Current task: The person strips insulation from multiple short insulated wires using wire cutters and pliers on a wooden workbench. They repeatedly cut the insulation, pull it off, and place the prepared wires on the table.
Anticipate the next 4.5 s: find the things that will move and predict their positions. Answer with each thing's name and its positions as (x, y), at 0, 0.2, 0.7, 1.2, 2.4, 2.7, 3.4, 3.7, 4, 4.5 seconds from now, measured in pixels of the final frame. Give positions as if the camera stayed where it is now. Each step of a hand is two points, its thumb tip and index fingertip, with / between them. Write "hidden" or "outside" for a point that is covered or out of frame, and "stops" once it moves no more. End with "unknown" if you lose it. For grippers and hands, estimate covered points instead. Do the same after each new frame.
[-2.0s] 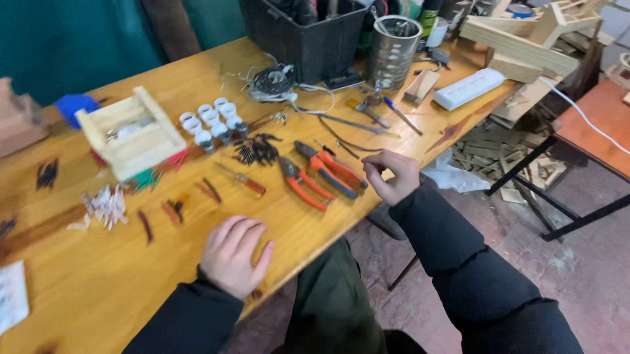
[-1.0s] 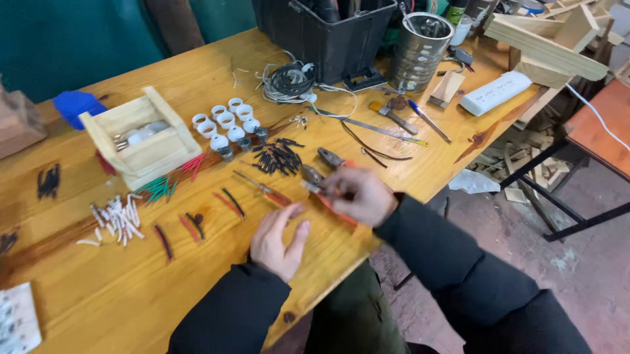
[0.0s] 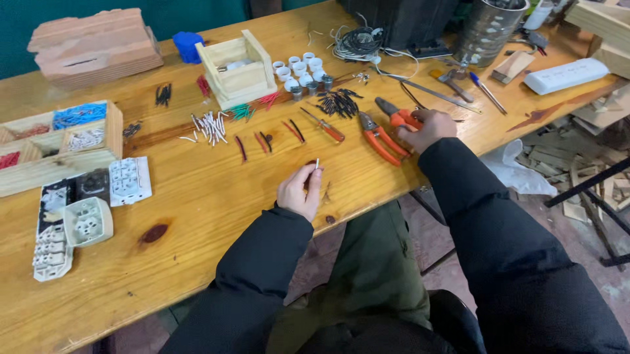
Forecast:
orange and grey combination pliers: (404, 121) (402, 103) (406, 119) (406, 119) (413, 106) (408, 117) (403, 121) stops
orange-handled cutters: (379, 138) (379, 138) (379, 138) (379, 138) (379, 138) (379, 138) (379, 138) (378, 137) (392, 129) (300, 101)
short white insulated wire: (317, 164) (316, 165) (324, 170) (326, 170) (360, 128) (356, 126) (325, 124) (294, 131) (274, 136) (251, 129)
left hand: (316, 170)/(321, 169) (314, 169)/(319, 169) (325, 174)/(325, 174) (326, 175)/(326, 175) (357, 134)/(360, 138) (352, 132)/(359, 135) (325, 132)/(328, 132) (296, 138)/(299, 139) (274, 143)/(278, 143) (252, 135)/(254, 133)
right hand: (397, 134)/(411, 119) (397, 117)/(412, 102) (403, 130)/(415, 116) (401, 131)/(415, 119) (405, 117)/(423, 104) (400, 125)/(415, 112) (381, 137)/(383, 135) (371, 150)/(379, 133) (382, 147)/(394, 126) (290, 121)/(294, 100)

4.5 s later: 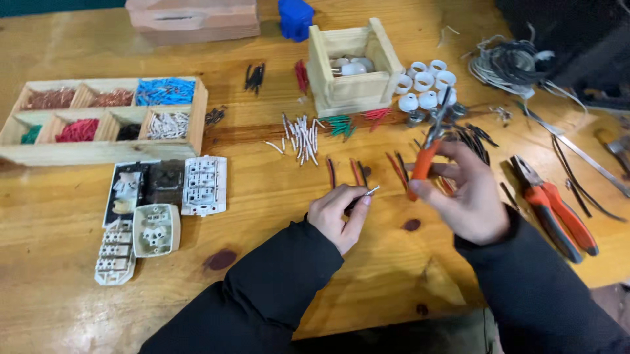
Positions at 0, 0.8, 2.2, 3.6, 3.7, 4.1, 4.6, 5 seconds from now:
orange-handled cutters: (429, 149) (409, 190) (392, 210) (392, 215) (399, 214) (403, 220) (405, 223) (398, 219)
short white insulated wire: (371, 192) (368, 188) (366, 192) (374, 198) (379, 201) (383, 214) (385, 217) (378, 212)
left hand: (367, 196)/(369, 190) (366, 190)/(372, 188) (364, 196)/(370, 192) (365, 198)/(374, 201) (370, 202)/(381, 206) (384, 221)/(389, 230) (381, 223)/(392, 226) (387, 234)/(386, 214)
right hand: (416, 182)/(427, 152) (376, 208)/(401, 181) (373, 207)/(375, 187) (379, 212)/(382, 199) (385, 213)/(388, 197) (390, 216)/(388, 209) stops

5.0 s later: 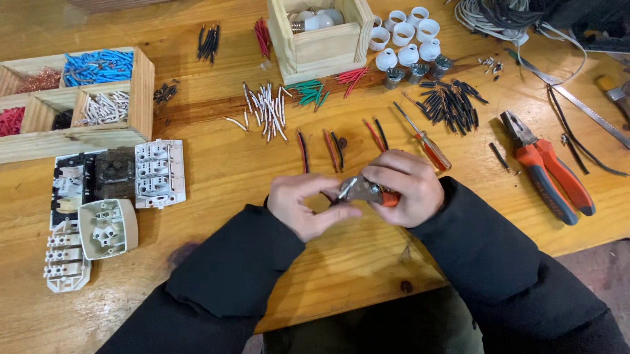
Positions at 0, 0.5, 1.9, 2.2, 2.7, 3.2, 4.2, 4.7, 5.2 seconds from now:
orange-handled cutters: (374, 194) (377, 200) (373, 195) (373, 194) (390, 181) (430, 159) (534, 142) (523, 141) (454, 153)
short white insulated wire: (346, 190) (353, 195) (347, 192) (345, 191) (340, 189) (335, 183) (348, 187) (348, 187) (376, 226)
left hand: (357, 214)/(355, 191) (360, 207)/(364, 223) (345, 201)/(351, 206) (345, 202)/(346, 207) (345, 198)/(357, 170) (341, 192)/(352, 164) (347, 196)/(360, 168) (347, 195)/(361, 177) (379, 228)/(389, 232)
right hand: (363, 188)/(360, 181) (362, 191)/(361, 187) (361, 192)/(360, 182) (361, 193)/(359, 183) (369, 180)/(370, 167) (412, 154)/(415, 146) (513, 137)/(513, 105) (527, 124)/(516, 115) (456, 133)/(439, 134)

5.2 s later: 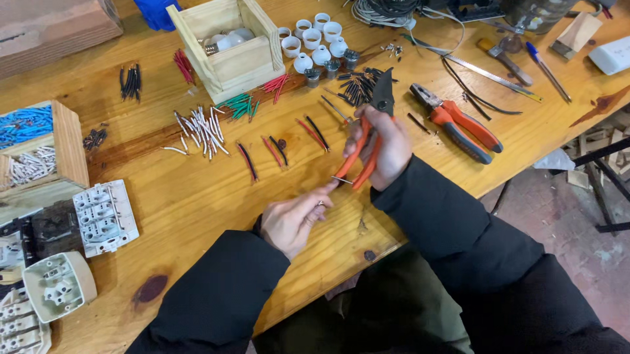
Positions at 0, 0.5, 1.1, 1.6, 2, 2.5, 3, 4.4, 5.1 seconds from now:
orange-handled cutters: (372, 126) (369, 125) (369, 124) (362, 132) (365, 130) (364, 132) (394, 127) (399, 140) (399, 140)
short white insulated wire: (320, 204) (305, 191) (305, 192) (308, 195) (303, 190) (309, 192) (303, 183) (363, 185) (406, 171)
left hand: (323, 204)/(334, 206) (309, 192)/(323, 196) (308, 191)/(319, 200) (314, 197)/(322, 203) (303, 190)/(314, 202) (314, 195)/(324, 208) (304, 188)/(314, 190) (362, 188)/(363, 182) (408, 176)/(408, 169)
right hand: (368, 109)/(355, 113) (362, 109)/(351, 113) (362, 111)/(351, 115) (358, 115)/(346, 121) (360, 113)/(348, 118) (359, 115)/(347, 121) (391, 128)/(381, 110) (381, 165)/(384, 153) (420, 152)/(420, 140)

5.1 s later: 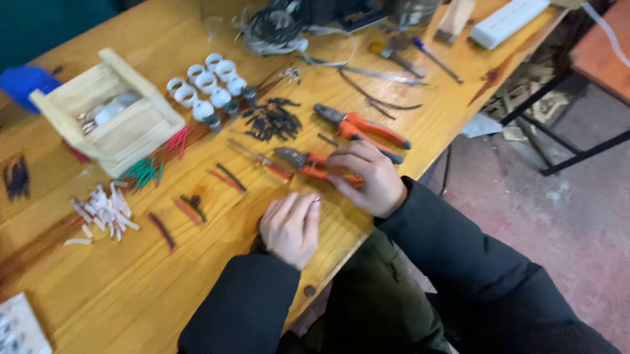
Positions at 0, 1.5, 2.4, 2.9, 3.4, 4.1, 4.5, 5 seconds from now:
orange and grey combination pliers: (357, 129) (235, 185) (234, 193) (244, 190) (240, 192) (236, 189) stops
short white insulated wire: (316, 200) (176, 242) (188, 244) stops
left hand: (318, 205)/(319, 197) (166, 247)/(175, 240) (182, 246)/(191, 244) (187, 245)/(190, 244) (186, 244)/(191, 244) (189, 246)/(195, 245) stops
right hand: (325, 177)/(321, 166) (230, 170)/(211, 181) (221, 186)/(219, 188) (229, 183)/(226, 186) (227, 182)/(224, 187) (222, 179)/(215, 184) (217, 177)/(209, 184) (219, 182)/(217, 188)

